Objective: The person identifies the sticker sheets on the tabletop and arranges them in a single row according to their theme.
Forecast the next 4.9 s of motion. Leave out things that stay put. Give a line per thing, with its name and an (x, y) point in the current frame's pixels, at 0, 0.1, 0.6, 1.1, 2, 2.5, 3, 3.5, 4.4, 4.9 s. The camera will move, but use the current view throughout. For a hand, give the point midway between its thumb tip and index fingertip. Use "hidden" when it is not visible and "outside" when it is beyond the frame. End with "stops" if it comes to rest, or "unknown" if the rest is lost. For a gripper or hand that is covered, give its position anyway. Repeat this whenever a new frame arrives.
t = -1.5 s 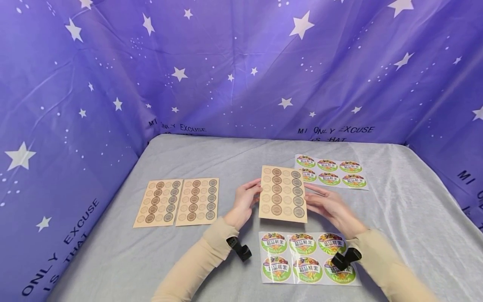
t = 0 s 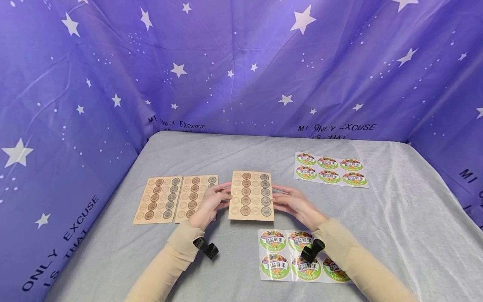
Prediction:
brown round-sticker sheet: (251, 195) (250, 196) (243, 197) (240, 197) stops
left hand: (235, 191) (234, 192) (229, 195) (225, 196) (222, 196) (222, 195) (232, 199) (243, 204) (258, 215) (266, 225)
right hand: (277, 194) (275, 194) (268, 196) (264, 195) (261, 196) (267, 198) (282, 200) (299, 204) (327, 217) (336, 228)

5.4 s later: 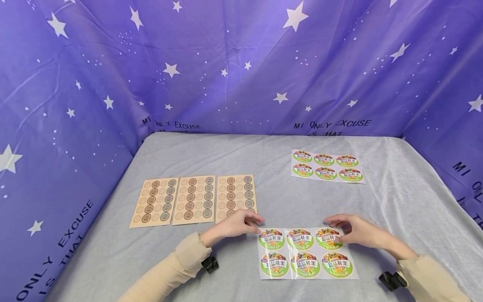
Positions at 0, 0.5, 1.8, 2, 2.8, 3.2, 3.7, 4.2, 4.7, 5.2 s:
white sheet of green fruit stickers: (303, 253) (303, 253) (305, 253) (305, 252) (306, 234) (304, 223) (303, 212) (301, 207) (299, 205) (298, 204)
left hand: (266, 230) (267, 233) (267, 234) (268, 233) (269, 214) (270, 203) (269, 192) (269, 188) stops
right hand: (334, 232) (334, 237) (337, 237) (338, 235) (340, 216) (339, 207) (337, 198) (334, 192) (332, 190) (330, 190)

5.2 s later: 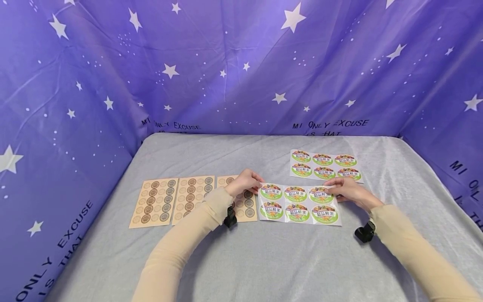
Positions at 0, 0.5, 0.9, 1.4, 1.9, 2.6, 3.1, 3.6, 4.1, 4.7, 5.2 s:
left hand: (267, 186) (266, 187) (266, 187) (266, 187) (270, 180) (281, 174) (289, 169) (293, 166) stops
right hand: (329, 189) (328, 191) (328, 191) (329, 191) (339, 186) (355, 178) (362, 172) (365, 167) (363, 166) (362, 169) (361, 171)

